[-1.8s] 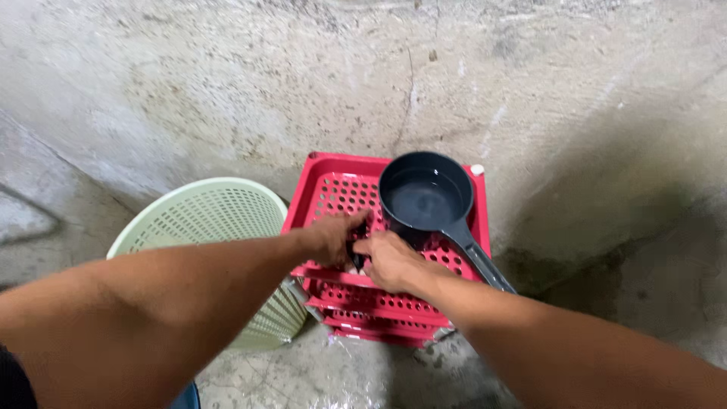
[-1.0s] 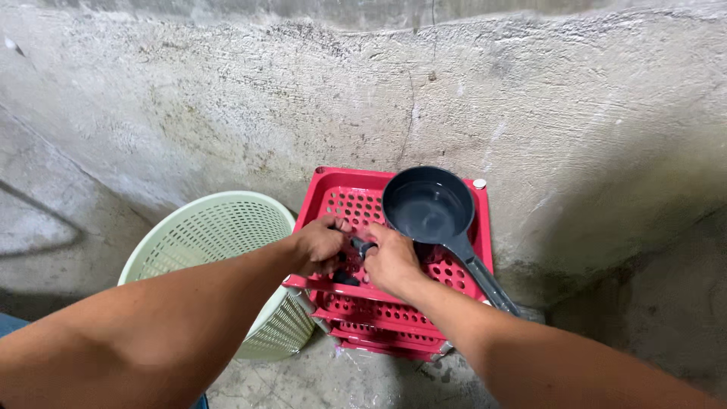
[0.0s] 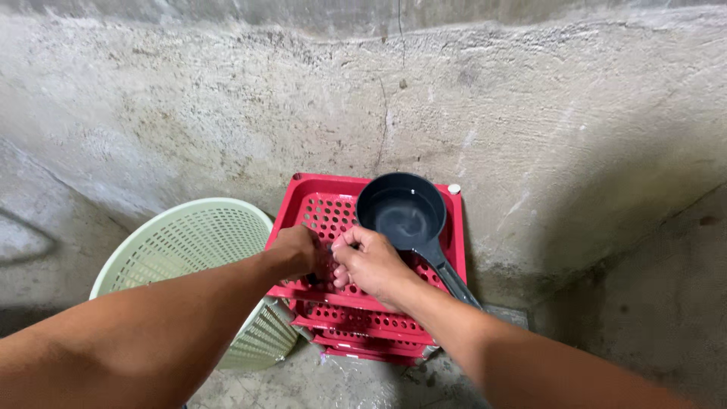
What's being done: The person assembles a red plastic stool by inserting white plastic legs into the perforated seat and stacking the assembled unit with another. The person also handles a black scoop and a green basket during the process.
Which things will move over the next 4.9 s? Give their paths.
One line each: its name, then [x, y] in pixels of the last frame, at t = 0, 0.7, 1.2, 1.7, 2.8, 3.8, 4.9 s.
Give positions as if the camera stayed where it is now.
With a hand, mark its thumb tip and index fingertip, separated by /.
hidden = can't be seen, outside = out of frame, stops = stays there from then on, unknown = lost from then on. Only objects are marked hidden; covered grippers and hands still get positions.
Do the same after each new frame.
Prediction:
black water scoop: [403, 218] [403, 218] [403, 218] [403, 218] [403, 218] [403, 218] [371, 248]
bunch of small black plastic parts: [324, 264] [380, 213] [390, 241] hidden [345, 209] [304, 240] [330, 261]
left hand: [327, 269]/[315, 258] [382, 223]/[382, 206] [392, 226]/[388, 235] [392, 212]/[374, 227] [358, 214]/[335, 200] [321, 235]/[315, 225] [329, 269]/[331, 258]
right hand: [337, 252]/[336, 252] [393, 222]/[392, 219] [393, 225]/[379, 228] [388, 211]/[385, 227] [393, 153]/[327, 193] [322, 232]/[311, 256] [399, 254]/[429, 262]

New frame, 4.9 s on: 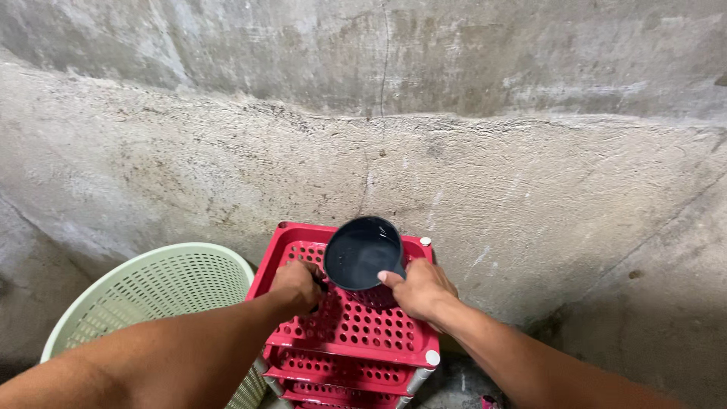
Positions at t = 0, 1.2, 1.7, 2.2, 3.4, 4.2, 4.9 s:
black water scoop: [365, 260] [366, 229] [375, 258] [376, 267] [380, 269] [368, 347] hidden
bunch of small black plastic parts: [319, 285] [313, 250] [311, 250] [313, 257] [301, 262] outside hidden
left hand: [318, 292]/[320, 282] [308, 257]/[306, 247] [299, 256]/[306, 245] [308, 262]/[315, 254] [303, 267]/[306, 254] [101, 298]/[100, 285] outside
right hand: [382, 275]/[407, 284] [381, 243]/[402, 250] [391, 271]/[407, 300] [393, 283]/[410, 310] [393, 275]/[422, 290] [104, 263]/[103, 277] outside

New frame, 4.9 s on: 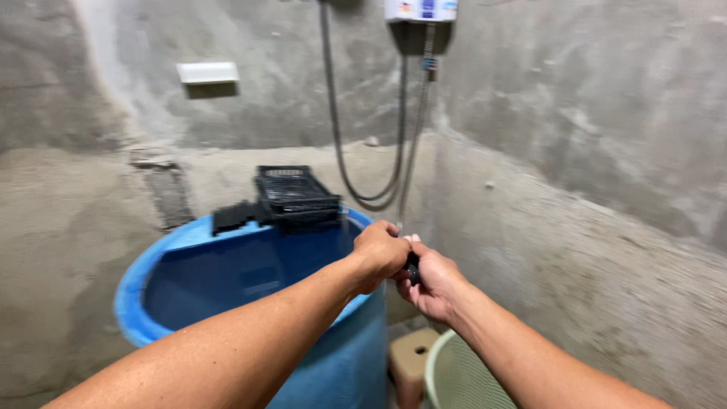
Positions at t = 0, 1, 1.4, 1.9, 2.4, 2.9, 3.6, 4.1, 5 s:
bunch of small black plastic parts: [410, 266] [189, 183] [260, 149] [290, 158] [295, 159] [295, 159] [295, 159] hidden hidden
left hand: [408, 241]/[396, 234] [233, 205]/[238, 215] [277, 173]/[276, 182] [291, 200]/[288, 194] [292, 206]/[286, 200] [299, 189]/[294, 183] [405, 197]/[403, 191] [583, 251]/[566, 238] outside
right hand: [412, 238]/[402, 255] [251, 190]/[242, 209] [281, 174]/[277, 182] [293, 185]/[296, 190] [296, 185]/[303, 191] [301, 179]/[301, 183] [404, 186]/[399, 194] [601, 252]/[591, 265] outside

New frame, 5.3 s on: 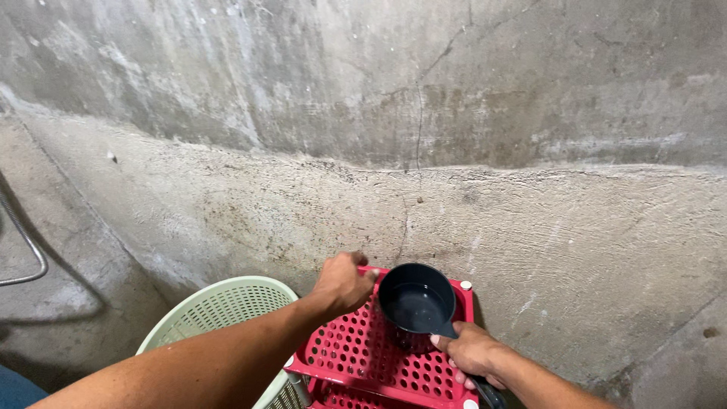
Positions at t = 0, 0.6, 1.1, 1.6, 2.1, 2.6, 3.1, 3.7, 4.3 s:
black water scoop: [417, 304] [415, 306] [416, 294] [378, 302] [318, 306] [300, 377] [321, 367] [348, 311] [350, 286]
left hand: [374, 272]/[365, 263] [359, 326]/[354, 316] [386, 312]/[382, 321] [359, 271]/[365, 297] [325, 273]/[357, 294] [316, 326]/[322, 353] [355, 315]/[322, 316] [382, 270]/[322, 252] [384, 282]/[331, 220]
right hand: [433, 337]/[442, 344] [450, 318]/[454, 309] [449, 292]/[446, 287] [400, 316]/[421, 309] [370, 301]/[366, 322] [389, 313]/[379, 321] [403, 312]/[389, 310] [423, 283]/[407, 281] [409, 279]/[395, 273]

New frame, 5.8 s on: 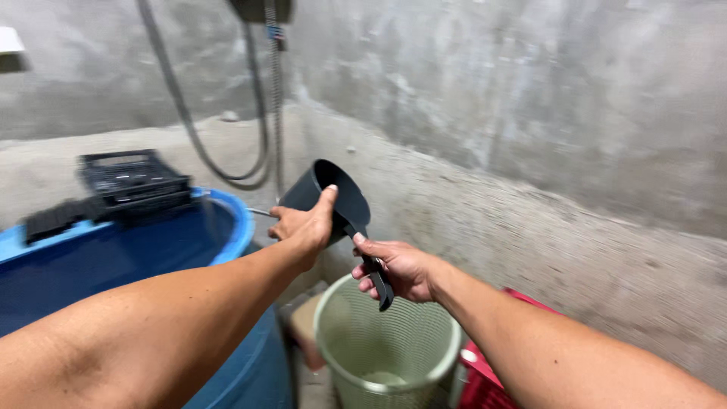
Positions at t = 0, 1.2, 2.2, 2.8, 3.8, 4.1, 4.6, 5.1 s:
black water scoop: [333, 207] [135, 258] hidden hidden hidden hidden hidden hidden
red perforated plastic tray: [517, 352] [517, 352] [517, 352] [558, 350] [543, 370] [544, 364] [549, 351] [553, 334]
left hand: [334, 189]/[265, 212] [120, 269]/[65, 263] [488, 289]/[469, 281] [507, 303]/[491, 302] [481, 322]/[479, 316] [483, 317]/[479, 312] [476, 332]/[462, 333] [472, 329]/[469, 324]
right hand: [361, 239]/[357, 256] [167, 273]/[174, 282] [612, 347]/[613, 366] [677, 345]/[669, 354] [642, 357]/[641, 355] [646, 352]/[643, 357] [647, 366]/[634, 380] [619, 386]/[622, 404]

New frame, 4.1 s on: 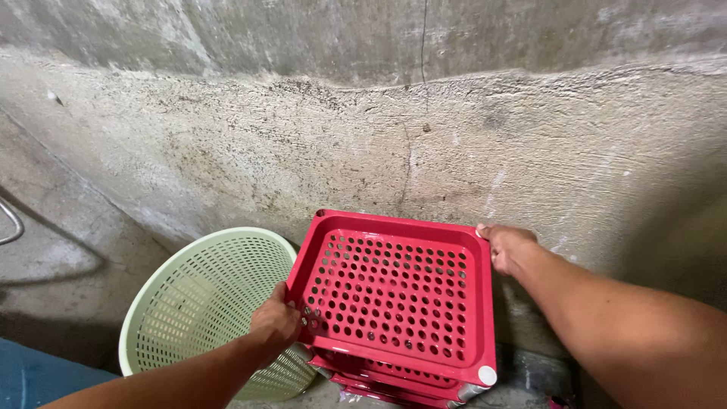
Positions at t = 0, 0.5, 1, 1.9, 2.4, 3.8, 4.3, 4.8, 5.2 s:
red perforated plastic tray: [392, 294] [387, 286] [384, 266] [394, 262] [382, 273] [364, 269] [373, 266] [376, 266] [388, 261]
left hand: [290, 301]/[291, 289] [295, 317]/[284, 323] [287, 318]/[284, 311] [310, 294]/[311, 291] [299, 313]/[299, 312] [275, 323]/[267, 312] [279, 325]/[268, 314] [290, 333]/[288, 319] [297, 271]/[301, 298]
right hand: [482, 224]/[481, 229] [475, 263]/[471, 277] [455, 301]/[464, 311] [471, 325]/[478, 320] [463, 329]/[470, 340] [467, 344]/[465, 321] [466, 339]/[481, 326] [469, 340]/[474, 329] [477, 263]/[455, 283]

